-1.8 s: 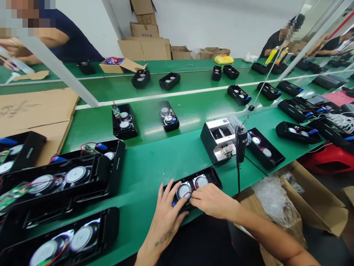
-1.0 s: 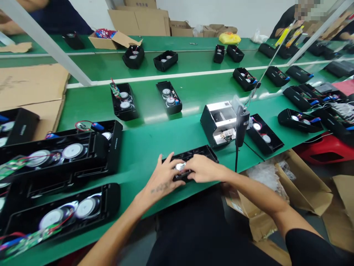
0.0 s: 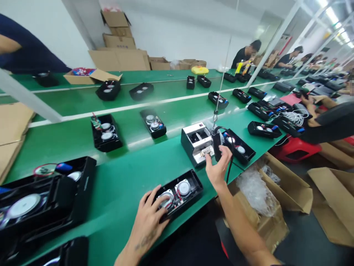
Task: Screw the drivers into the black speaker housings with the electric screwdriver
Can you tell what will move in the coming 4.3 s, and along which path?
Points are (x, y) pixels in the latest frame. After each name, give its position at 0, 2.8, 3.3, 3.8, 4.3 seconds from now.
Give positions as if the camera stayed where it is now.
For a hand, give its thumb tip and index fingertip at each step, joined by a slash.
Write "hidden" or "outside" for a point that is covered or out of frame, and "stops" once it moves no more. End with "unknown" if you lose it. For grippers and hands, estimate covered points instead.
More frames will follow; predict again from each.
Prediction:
black electric screwdriver: (217, 146) (188, 199) (220, 133) (227, 167) hidden
black speaker housing with two drivers: (176, 197) (174, 189) (170, 194) stops
left hand: (167, 211)/(167, 212) (168, 207)/(172, 204) (173, 207)/(173, 199) (179, 202)/(180, 198) (180, 201)/(182, 198)
right hand: (207, 153)/(215, 144) (160, 213)/(166, 198) (204, 139)/(209, 137) (201, 177)/(207, 163) unknown

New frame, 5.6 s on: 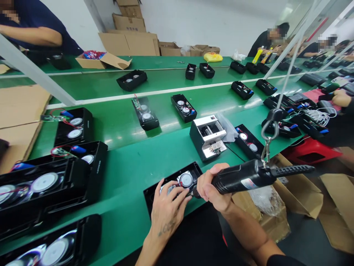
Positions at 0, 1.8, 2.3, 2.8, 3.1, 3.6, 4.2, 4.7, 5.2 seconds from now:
black electric screwdriver: (239, 178) (226, 172) (227, 157) (228, 149) (228, 146) (227, 142) stops
black speaker housing with two drivers: (176, 187) (175, 186) (175, 186) (174, 189) (163, 186) (136, 113) stops
black speaker housing with two drivers: (145, 113) (145, 113) (145, 113) (145, 113) (145, 113) (167, 94) (177, 155) (178, 199) (174, 189)
left hand: (187, 195)/(189, 192) (185, 194)/(187, 191) (185, 195)/(188, 191) (174, 190)/(174, 178) (144, 181)/(151, 179) (159, 116)/(154, 111) (171, 176)/(176, 168) (159, 220)/(163, 213) (163, 203)/(159, 195)
right hand: (203, 185)/(213, 174) (200, 178)/(207, 170) unknown

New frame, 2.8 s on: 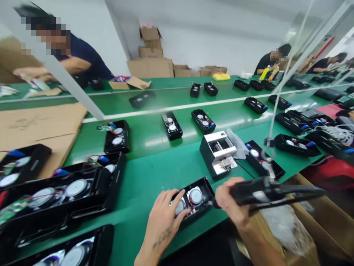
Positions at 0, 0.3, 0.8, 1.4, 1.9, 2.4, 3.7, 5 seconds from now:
black electric screwdriver: (240, 166) (240, 162) (239, 158) (239, 158) (239, 158) (239, 158) (239, 158) hidden
black speaker housing with two drivers: (188, 202) (177, 198) (176, 126) stops
black speaker housing with two drivers: (172, 125) (172, 125) (177, 122) (187, 168) (190, 211) (187, 203) (188, 196) hidden
left hand: (185, 204)/(185, 191) (157, 191)/(162, 190) (173, 129)/(169, 125) (182, 188)/(188, 181) (170, 235)/(174, 227) (175, 217)/(171, 208) (183, 214)/(179, 213) unknown

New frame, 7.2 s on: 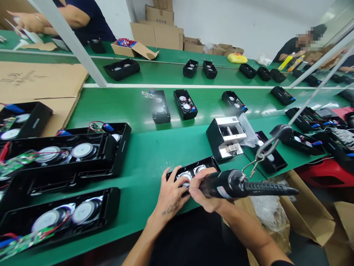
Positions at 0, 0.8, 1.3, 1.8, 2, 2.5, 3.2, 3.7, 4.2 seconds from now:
black electric screwdriver: (222, 185) (218, 181) (214, 178) (236, 175) (262, 169) (225, 172) (256, 167) (316, 184) (260, 154)
black speaker housing with two drivers: (192, 175) (190, 176) (190, 175) (192, 176) (193, 176) (191, 175) (193, 175) (198, 178) (194, 182)
left hand: (188, 190)/(190, 190) (190, 190)/(192, 189) (190, 190)/(193, 186) (191, 191)/(191, 189) (191, 190)/(187, 191) (189, 190)/(191, 189) (187, 191)/(189, 191) (190, 179)/(192, 182) (207, 153)/(208, 151)
right hand: (189, 189)/(195, 179) (188, 186)/(196, 176) (186, 186)/(193, 176) (202, 181)/(209, 170) (226, 171)/(232, 162) (194, 180)/(200, 170) (215, 174)/(223, 164) (269, 170)/(272, 165) (242, 168)/(245, 162)

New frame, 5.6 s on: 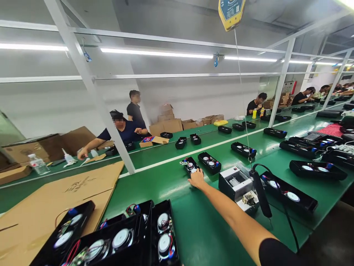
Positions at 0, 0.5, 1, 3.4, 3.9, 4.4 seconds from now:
black electric screwdriver: (261, 194) (261, 194) (261, 194) (261, 194) (261, 186) (269, 192)
black speaker housing with two drivers: (191, 168) (207, 212) (222, 251) (231, 251) (219, 244) (222, 258)
right hand: (186, 178)/(188, 172) (220, 217)/(228, 223) (248, 257)/(243, 258) (244, 235)/(238, 222) (256, 185)/(263, 183) (259, 196)/(261, 191)

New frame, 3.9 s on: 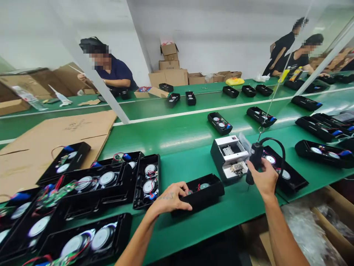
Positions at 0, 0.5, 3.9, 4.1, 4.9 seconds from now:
black electric screwdriver: (254, 163) (261, 172) (266, 170) (276, 182) (237, 192)
black speaker housing with two drivers: (196, 194) (198, 202) hidden (200, 199) (200, 201)
left hand: (192, 210)/(184, 206) (192, 216)/(188, 218) unknown
right hand: (249, 161)/(257, 159) (248, 172)/(252, 167) (241, 170)/(245, 164) (244, 182)/(248, 175) (213, 195)/(220, 190)

